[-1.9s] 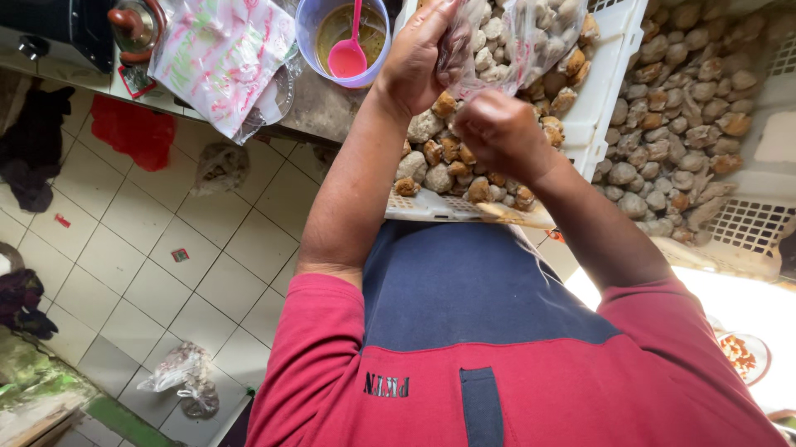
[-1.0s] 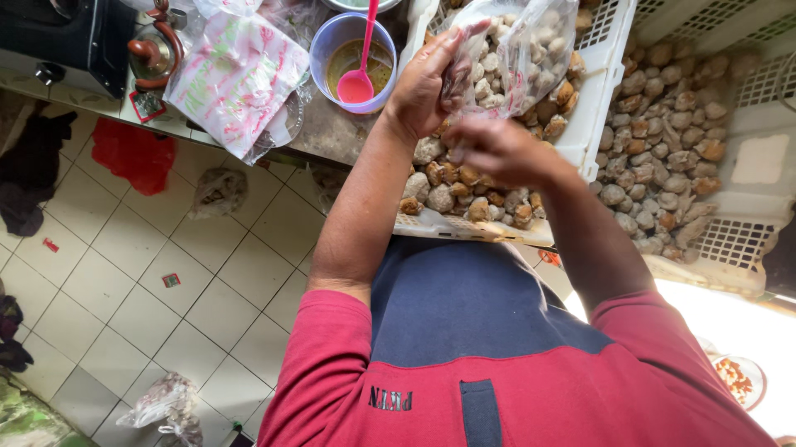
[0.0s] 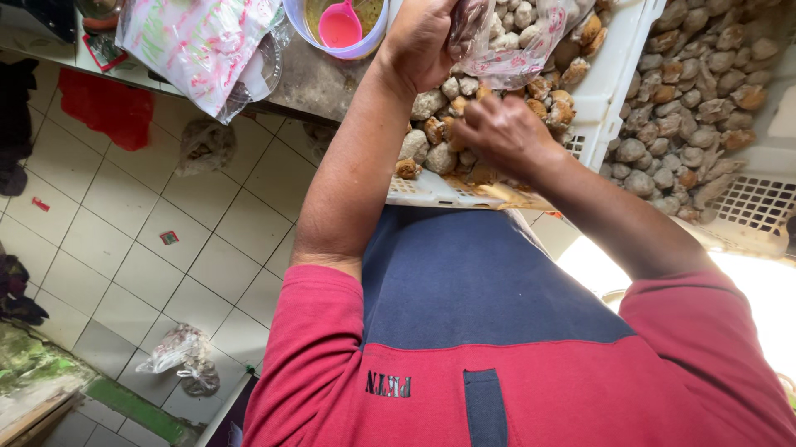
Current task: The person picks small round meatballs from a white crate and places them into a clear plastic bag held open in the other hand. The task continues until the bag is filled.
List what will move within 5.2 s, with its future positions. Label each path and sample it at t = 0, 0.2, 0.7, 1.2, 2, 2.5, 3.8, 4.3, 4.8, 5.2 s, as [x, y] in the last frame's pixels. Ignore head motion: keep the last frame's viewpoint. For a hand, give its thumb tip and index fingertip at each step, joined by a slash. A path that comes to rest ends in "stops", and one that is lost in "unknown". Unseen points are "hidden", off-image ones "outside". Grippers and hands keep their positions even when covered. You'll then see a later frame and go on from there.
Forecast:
clear plastic bag of meatballs: [512, 32] [513, 31] [516, 29] [518, 29] [524, 8] [509, 39] [524, 16] [530, 7] outside outside
right hand: [468, 125]/[460, 117] [445, 113]/[448, 86] [454, 156]/[448, 156] [464, 160]/[452, 153] outside [489, 163]/[491, 158] outside [511, 93]/[504, 86] [481, 82]/[484, 92] [498, 101]/[486, 97]

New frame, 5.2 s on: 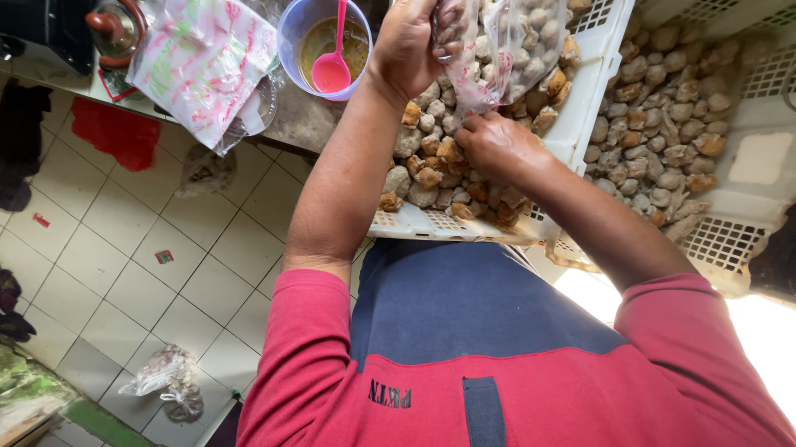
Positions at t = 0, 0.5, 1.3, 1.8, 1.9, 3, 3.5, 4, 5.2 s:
clear plastic bag of meatballs: [510, 50] [492, 50] [490, 41] [501, 47] [506, 47] [508, 49] [486, 54] [512, 47] [504, 34]
right hand: [477, 142]/[466, 138] [490, 37]/[494, 17] [476, 74]/[478, 55] [430, 134]/[425, 127] [430, 143]/[425, 135] [451, 120]/[444, 116] outside [577, 13]/outside [488, 77]/[491, 72]

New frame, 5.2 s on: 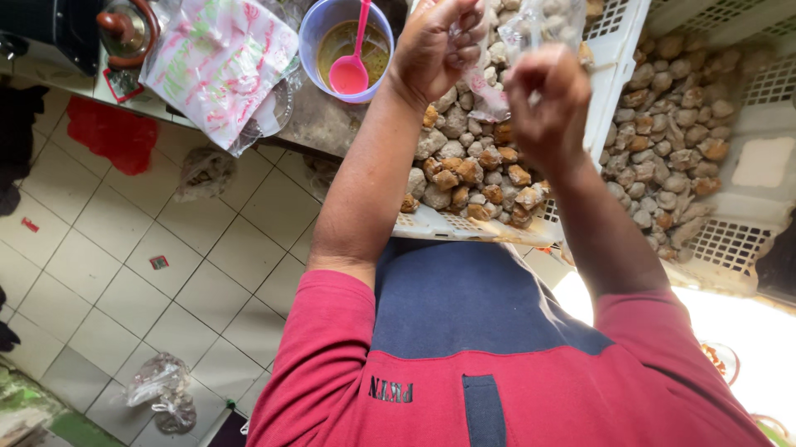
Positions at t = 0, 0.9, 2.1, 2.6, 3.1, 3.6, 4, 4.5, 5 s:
clear plastic bag of meatballs: [522, 40] [518, 58] [518, 53] [524, 48] [522, 58] [529, 33] [527, 38] [523, 56] [525, 59]
left hand: outside/[464, 16] [470, 1]/[460, 24] outside/[443, 16] outside/[458, 15] outside/[454, 19] outside [477, 1]/outside [478, 2]/[463, 18] [478, 6]/[461, 22]
right hand: [505, 81]/[507, 77] [462, 160]/[461, 154] [424, 122]/[414, 116] [489, 147]/[476, 136] [464, 147]/[462, 146] [496, 105]/[478, 105] outside/[577, 4] [486, 124]/[490, 132] [461, 140]/[466, 141]

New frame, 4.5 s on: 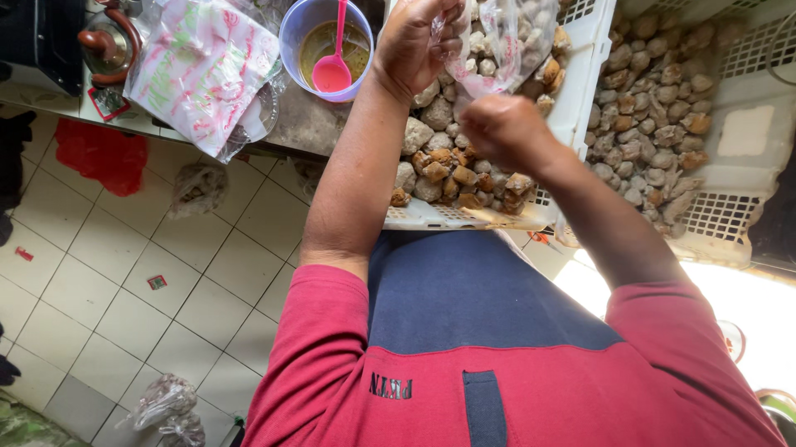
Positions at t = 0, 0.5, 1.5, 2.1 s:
left hand: outside/[439, 9] outside/[437, 13] outside/[435, 20] outside
right hand: [471, 115]/[475, 123] [447, 133]/[453, 134] [458, 142]/[450, 139] [501, 160]/[492, 161]

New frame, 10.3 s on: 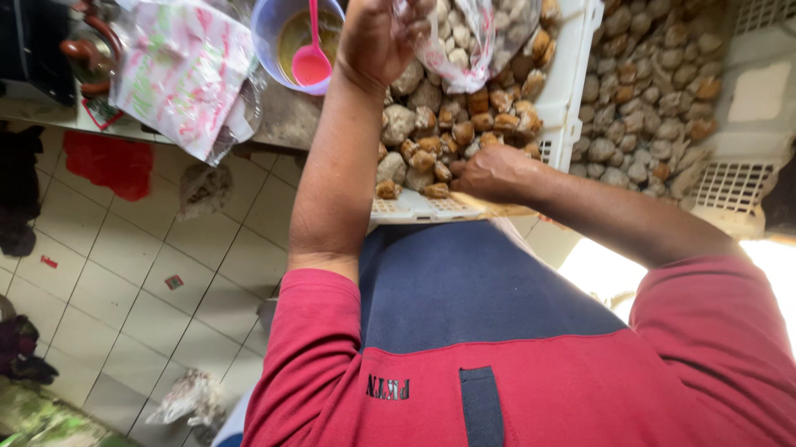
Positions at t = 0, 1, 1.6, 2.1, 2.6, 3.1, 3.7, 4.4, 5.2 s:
clear plastic bag of meatballs: [479, 37] [478, 21] [474, 54] [479, 30] [472, 46] [474, 36] [478, 56] [464, 47] [475, 52]
left hand: outside [413, 15]/outside [414, 27]/[403, 36] [419, 19]/[416, 3] [417, 24]/[404, 36] [418, 21]/[415, 5] [418, 25]/[405, 40] [416, 23]/[411, 17] [419, 27]/[405, 41]
right hand: [470, 185]/[475, 185] [532, 12]/outside [475, 182]/[476, 173] [466, 123]/[463, 112] [476, 157]/[482, 158] [477, 165]/[472, 157] [470, 182]/[456, 181] [467, 62]/[460, 47] [465, 175]/[455, 169]

